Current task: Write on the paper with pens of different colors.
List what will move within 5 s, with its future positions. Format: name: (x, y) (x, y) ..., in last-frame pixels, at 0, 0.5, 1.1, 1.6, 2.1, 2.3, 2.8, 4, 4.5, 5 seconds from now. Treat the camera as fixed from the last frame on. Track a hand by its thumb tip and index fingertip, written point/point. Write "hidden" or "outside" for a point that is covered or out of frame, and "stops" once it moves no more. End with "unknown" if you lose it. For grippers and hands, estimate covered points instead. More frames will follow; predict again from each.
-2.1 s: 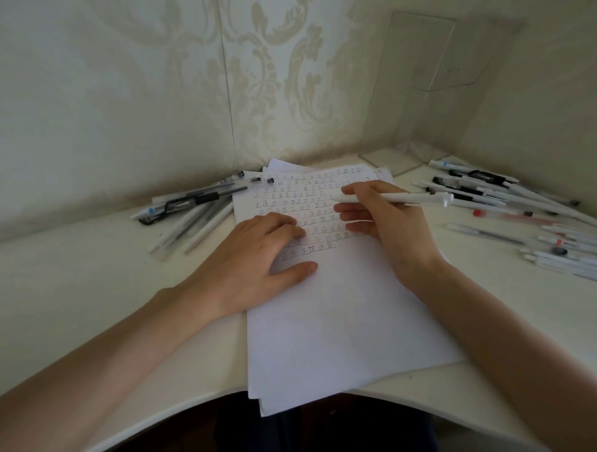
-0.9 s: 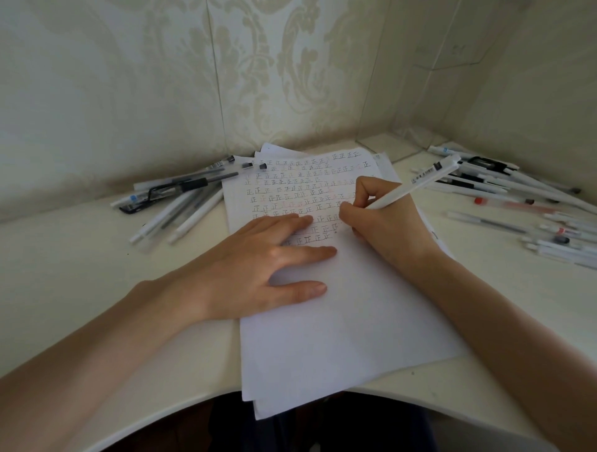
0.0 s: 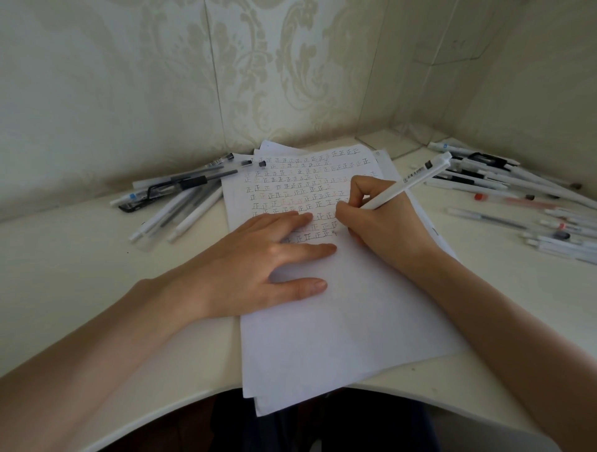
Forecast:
white retractable pen: (396, 189) (409, 187) (312, 227) (267, 214) (219, 201) stops
translucent pen with black end: (499, 221) (499, 221) (499, 221) (499, 221) (437, 218) (412, 217) (348, 214) (353, 199) (406, 187) (401, 187)
left hand: (323, 286)/(341, 245) (323, 284)/(337, 237) (319, 285)/(327, 246) (195, 190)/(201, 170) (334, 280)/(339, 227) (335, 277)/(335, 233) (301, 234)/(284, 219) (310, 223)/(302, 227) (325, 261)/(312, 229) (325, 260)/(313, 230)
right hand: (340, 210)/(356, 214) (334, 184)/(358, 202) (321, 197)/(317, 182) (320, 195)/(315, 168) (468, 207)/(461, 198) (433, 189)/(431, 187) (355, 212)/(347, 200) (316, 208)/(319, 216) (349, 203)/(368, 208) (352, 207)/(369, 211)

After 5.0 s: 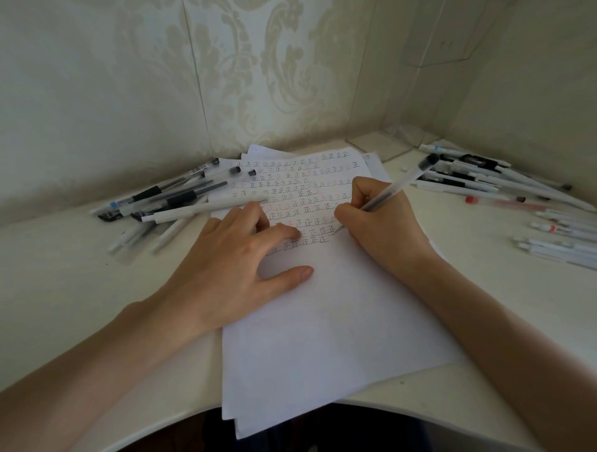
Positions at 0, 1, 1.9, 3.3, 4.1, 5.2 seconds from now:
translucent pen with black end: (387, 193) (384, 191) (359, 207) hidden (177, 183) (177, 183)
white retractable pen: (462, 191) (462, 191) (462, 191) (458, 187) (369, 188) (417, 187)
left hand: (311, 268)/(300, 236) (293, 249)/(296, 232) (291, 236)/(280, 228) (351, 247)/(335, 215) (329, 272)/(307, 207) (321, 272)/(310, 220)
right hand: (340, 212)/(357, 217) (342, 215)/(363, 215) (320, 186)/(331, 214) (451, 186)/(440, 182) (328, 188)/(362, 209) (338, 202)/(366, 214)

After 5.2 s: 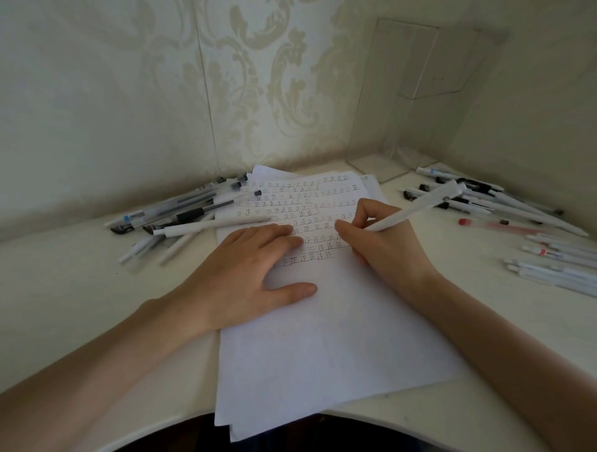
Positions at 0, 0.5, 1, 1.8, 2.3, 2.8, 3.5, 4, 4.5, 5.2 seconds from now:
white retractable pen: (406, 212) (387, 213) (389, 211) (393, 231) (321, 259) (259, 197) (189, 203) stops
clear pen with black grip: (457, 205) (457, 205) (457, 205) (457, 205) (457, 205) (457, 205) (453, 206) (450, 207) (339, 229) (351, 228)
clear pen cap with black clip: (413, 197) (413, 197) (413, 197) (413, 197) (413, 197) (413, 197) (413, 197) (415, 200) (298, 239) (290, 241)
left hand: (315, 289)/(308, 238) (317, 288)/(311, 243) (316, 289)/(311, 243) (317, 288)/(307, 236) (317, 329)/(335, 258) (270, 235)/(273, 198) (328, 268)/(324, 242) (334, 279)/(331, 248) (315, 243)/(301, 218) (317, 252)/(312, 247)
right hand: (335, 222)/(361, 235) (335, 230)/(355, 239) (337, 231)/(356, 240) (327, 224)/(339, 224) (324, 221)/(321, 205) (327, 213)/(325, 189) (427, 193)/(414, 185) (442, 203)/(438, 200) (325, 230)/(319, 227) (323, 236)/(337, 240)

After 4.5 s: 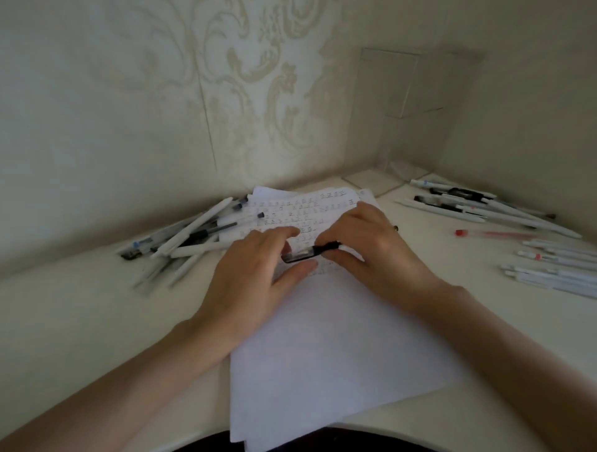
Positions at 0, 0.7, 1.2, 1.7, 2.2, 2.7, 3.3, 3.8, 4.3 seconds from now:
clear pen with black grip: (336, 245) (347, 244) (389, 216) (396, 229) (397, 227) (396, 227) (404, 243) (386, 236) (372, 244)
clear pen cap with black clip: (298, 255) (290, 259) (284, 261) hidden hidden hidden (291, 279) (301, 261) (309, 266)
left hand: (315, 259)/(300, 236) (316, 268)/(312, 262) (325, 275)/(296, 235) (326, 286)/(306, 260) (325, 285)/(305, 262) (325, 285)/(305, 262) (293, 286)/(291, 269) (297, 268)/(294, 257) (307, 274)/(305, 261)
right hand: (323, 246)/(318, 243) (321, 252)/(335, 255) (367, 210)/(348, 217) (349, 244)/(366, 251) (353, 247)/(369, 250) (349, 248)/(367, 251) (335, 232)/(348, 239) (344, 225)/(359, 243) (329, 229)/(354, 252)

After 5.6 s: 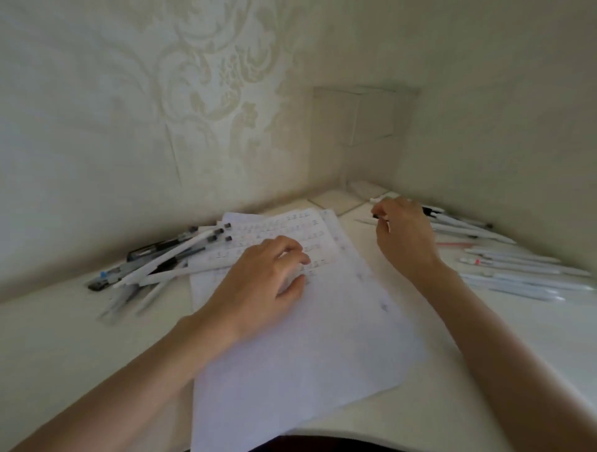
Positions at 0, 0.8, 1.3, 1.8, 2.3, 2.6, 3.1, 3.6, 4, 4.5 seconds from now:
red gel pen: (455, 244) (309, 269) (318, 236) (307, 252) (321, 241) (325, 251) (352, 237) (353, 244) stops
left hand: (303, 276)/(305, 267) (247, 244)/(251, 242) (269, 247)/(266, 243) (292, 260)/(285, 255) (293, 260)/(286, 249) (295, 265)/(293, 266) (305, 284)/(283, 247) (309, 303)/(302, 266) (310, 304)/(302, 267) (310, 296)/(299, 260)
right hand: (388, 223)/(377, 213) (296, 274)/(287, 263) (321, 238)/(323, 235) (311, 248)/(313, 240) (313, 247)/(309, 244) (304, 254)/(305, 261) (330, 233)/(312, 241) (316, 263)/(329, 267) stops

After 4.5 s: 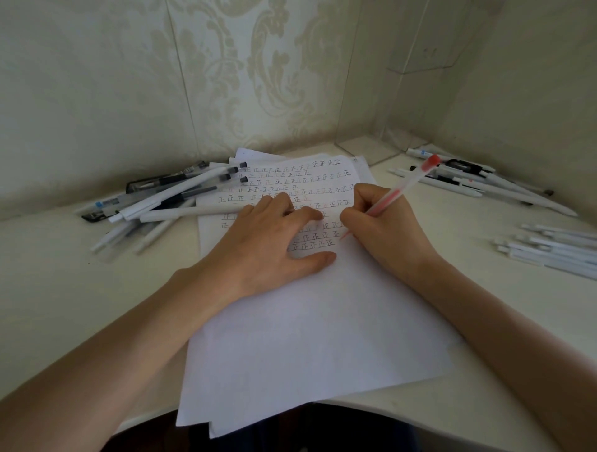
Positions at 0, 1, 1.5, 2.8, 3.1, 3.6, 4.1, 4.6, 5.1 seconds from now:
red gel pen: (391, 197) (385, 202) (400, 206) hidden hidden hidden hidden hidden hidden
white retractable pen: hidden (560, 263) (560, 263) (560, 263) (560, 263) (544, 251) (450, 203) (384, 197) (432, 150)
left hand: (337, 252)/(325, 210) (336, 227)/(322, 227) (341, 236)/(334, 242) (530, 287)/(495, 251) (418, 253)/(396, 227) (394, 246)/(382, 225) (306, 229)/(308, 224) (288, 218)/(290, 223) (294, 220)/(296, 221)
right hand: (346, 217)/(363, 222) (356, 163)/(347, 212) (358, 186)/(356, 222) outside (533, 241)/(521, 232) (491, 238)/(484, 230) (397, 175)/(395, 184) (329, 190)/(360, 214) (375, 139)/(395, 125)

